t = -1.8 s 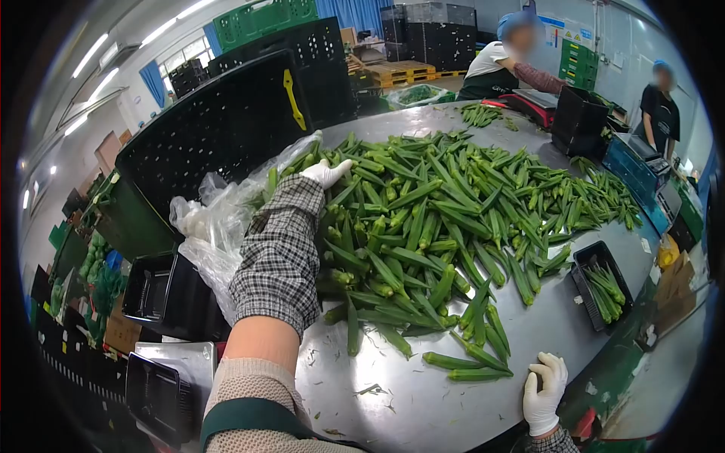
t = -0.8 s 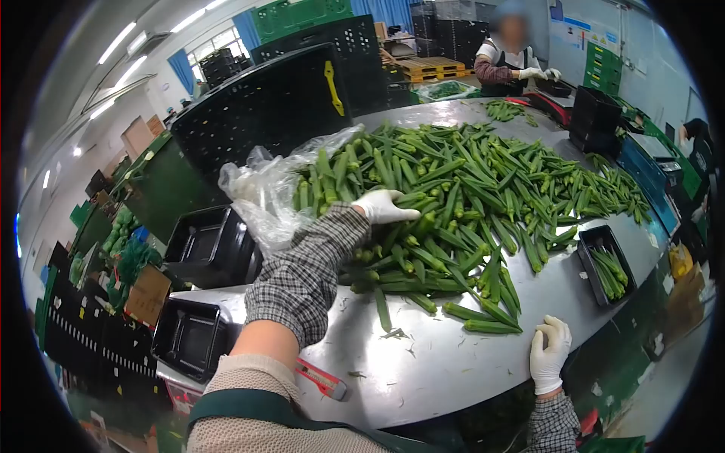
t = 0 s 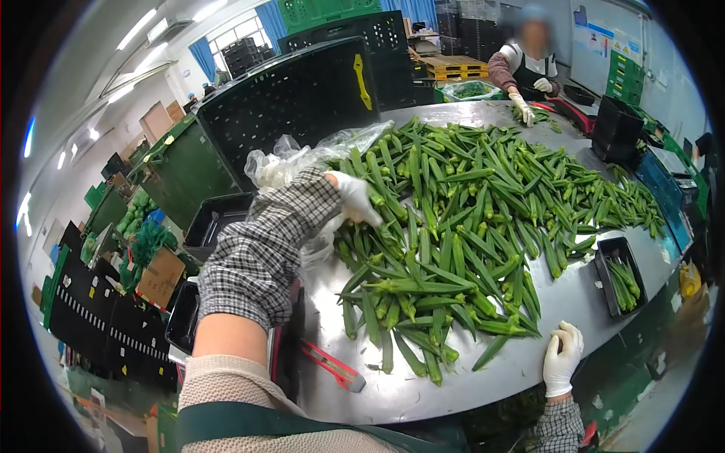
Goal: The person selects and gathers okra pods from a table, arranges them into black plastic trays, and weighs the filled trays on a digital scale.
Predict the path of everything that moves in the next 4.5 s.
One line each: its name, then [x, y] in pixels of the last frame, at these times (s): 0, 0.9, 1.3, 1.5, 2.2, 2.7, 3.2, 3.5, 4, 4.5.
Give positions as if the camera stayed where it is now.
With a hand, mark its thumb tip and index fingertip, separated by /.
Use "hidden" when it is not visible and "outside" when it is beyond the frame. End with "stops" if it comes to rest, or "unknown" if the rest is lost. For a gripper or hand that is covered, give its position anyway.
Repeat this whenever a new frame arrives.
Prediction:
clear plastic bag: [292, 164] [296, 171] [297, 158] [297, 158] [297, 158] [342, 178] [327, 187] stops
pile of loose okra: [453, 226] [435, 212] [446, 215] [454, 218] [468, 218] stops
left hand: [377, 225]/[356, 220] [301, 129]/[300, 118] [351, 173]/[333, 167] [365, 172]/[336, 167] [428, 223]/[416, 207] [384, 148]/[365, 150] [497, 409]/[496, 387] [409, 422]/[419, 410] [403, 418]/[410, 411] [402, 419]/[409, 413]
right hand: [555, 340]/[557, 337] [556, 340]/[556, 338] [556, 341]/[556, 337] [557, 340]/[557, 337] [556, 338]/[558, 336] [556, 338]/[557, 337] [557, 338]/[559, 338] [592, 341]/[586, 334] [571, 343]/[560, 338] [596, 348]/[581, 339]

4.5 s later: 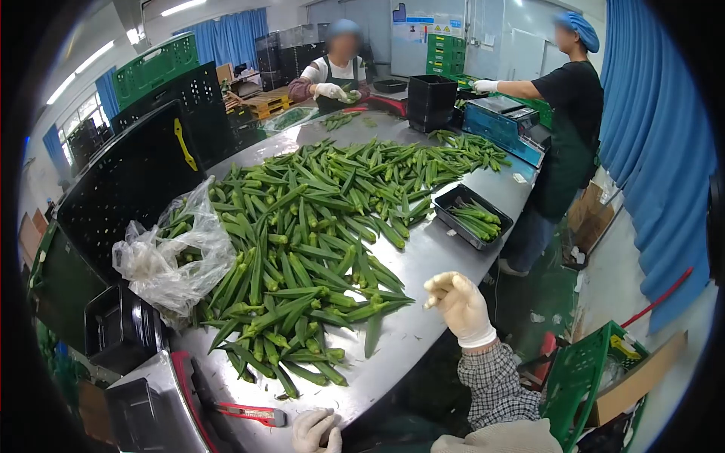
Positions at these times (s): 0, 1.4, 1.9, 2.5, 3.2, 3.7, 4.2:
right hand: [459, 280]/[438, 281] [373, 349]/[375, 350] unknown

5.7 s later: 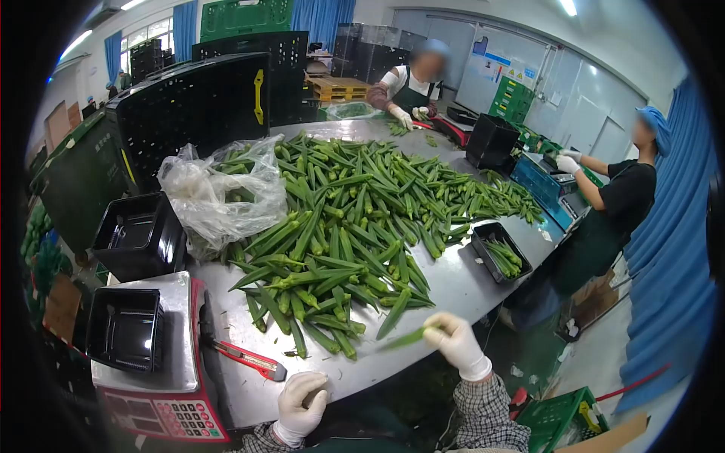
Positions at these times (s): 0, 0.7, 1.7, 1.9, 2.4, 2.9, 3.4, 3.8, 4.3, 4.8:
large bunch of okra pods: [402, 341] [301, 374] [305, 380] [312, 379] [311, 374] [307, 375] [302, 373] stops
left hand: [324, 395]/[324, 382] [310, 369]/[318, 370] [305, 367]/[323, 365] [305, 369]/[327, 364] [310, 368]/[322, 356] [305, 372]/[318, 355] [301, 371]/[313, 353] [302, 372]/[313, 352] [292, 370]/[310, 347] [303, 375]/[308, 353]
right hand: [425, 333]/[423, 329] [380, 315]/[398, 324] [387, 330]/[381, 314] [331, 382]/[309, 363] [353, 294]/[349, 288] [368, 330]/[364, 316] [335, 287]/[327, 266] [364, 290]/[367, 270] [349, 346]/[336, 350] [325, 314]/[318, 295]

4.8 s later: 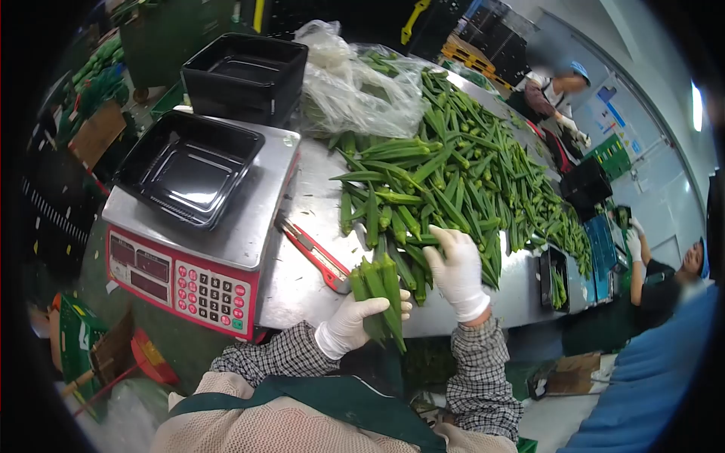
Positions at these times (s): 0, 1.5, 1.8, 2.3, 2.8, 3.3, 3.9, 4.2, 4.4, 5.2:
large bunch of okra pods: [379, 297] [372, 298] [374, 301] [373, 302] [373, 300] [374, 300] [373, 299] [373, 302] [376, 304] [383, 313]
single okra pod: hidden hidden hidden [435, 228] [464, 291] [450, 290] hidden hidden hidden hidden
left hand: [387, 301]/[397, 280] [376, 292]/[399, 288] [377, 294]/[394, 280] [372, 293]/[395, 281] [372, 291]/[398, 281] [371, 290]/[395, 277] [374, 294]/[392, 280] [370, 294]/[395, 288] [370, 293]/[397, 286] [365, 296]/[389, 287]
right hand: [430, 249]/[435, 228] [385, 345]/[372, 319] [388, 239]/[383, 212] [465, 216]/[452, 212] [481, 263]/[476, 268] [463, 247]/[452, 247] [438, 272]/[455, 247] [466, 270]/[460, 267] [497, 266]/[483, 267] [397, 274]/[396, 272]

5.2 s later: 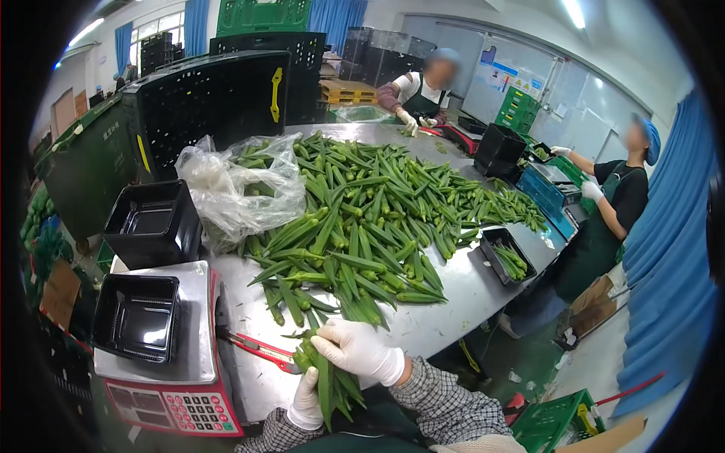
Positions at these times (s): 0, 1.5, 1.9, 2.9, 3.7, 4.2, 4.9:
large bunch of okra pods: [328, 376] [328, 372] [346, 379] [344, 364] [343, 359] [345, 365] [121, 386]
left hand: [309, 368]/[331, 352] [324, 373]/[335, 352] [356, 385]/[356, 358] [345, 362]/[351, 340] [345, 358]/[352, 338] [350, 368]/[359, 345] [178, 444]/[121, 350]
right hand: [316, 343]/[319, 341] [349, 377]/[356, 365] [361, 361]/[367, 369] [365, 392]/[367, 344] [395, 362]/[385, 331] [367, 385]/[373, 351] [381, 369]/[376, 348]

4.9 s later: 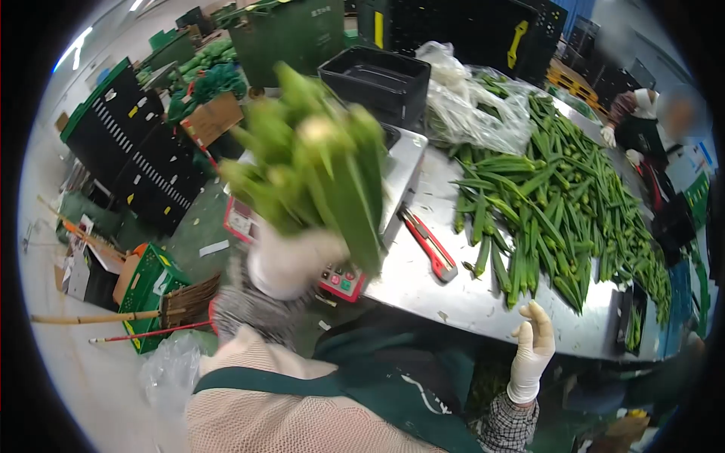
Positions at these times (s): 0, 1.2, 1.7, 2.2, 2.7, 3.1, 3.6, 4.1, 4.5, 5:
large bunch of okra pods: [317, 164] [346, 155] stops
small bunch of okra pods: hidden [540, 297] [482, 301] [485, 308] [494, 317] [488, 301] [486, 298] [483, 294] [301, 135] [346, 145]
left hand: [355, 254]/[354, 131] [494, 329]/[513, 303] [493, 285]/[501, 285] [498, 290]/[511, 300] [501, 306]/[514, 312] [497, 293]/[508, 285] [495, 292]/[507, 282] [495, 295]/[504, 284] [348, 164]/[338, 101] [328, 160]/[347, 125]
right hand: [522, 324]/[532, 303] [554, 317]/[556, 308] [526, 283]/[536, 268] [567, 291]/[558, 285] [533, 284]/[535, 272] [545, 295]/[544, 289] [540, 292]/[544, 284] [527, 309]/[527, 305] [522, 303]/[520, 301] [523, 301]/[520, 300]

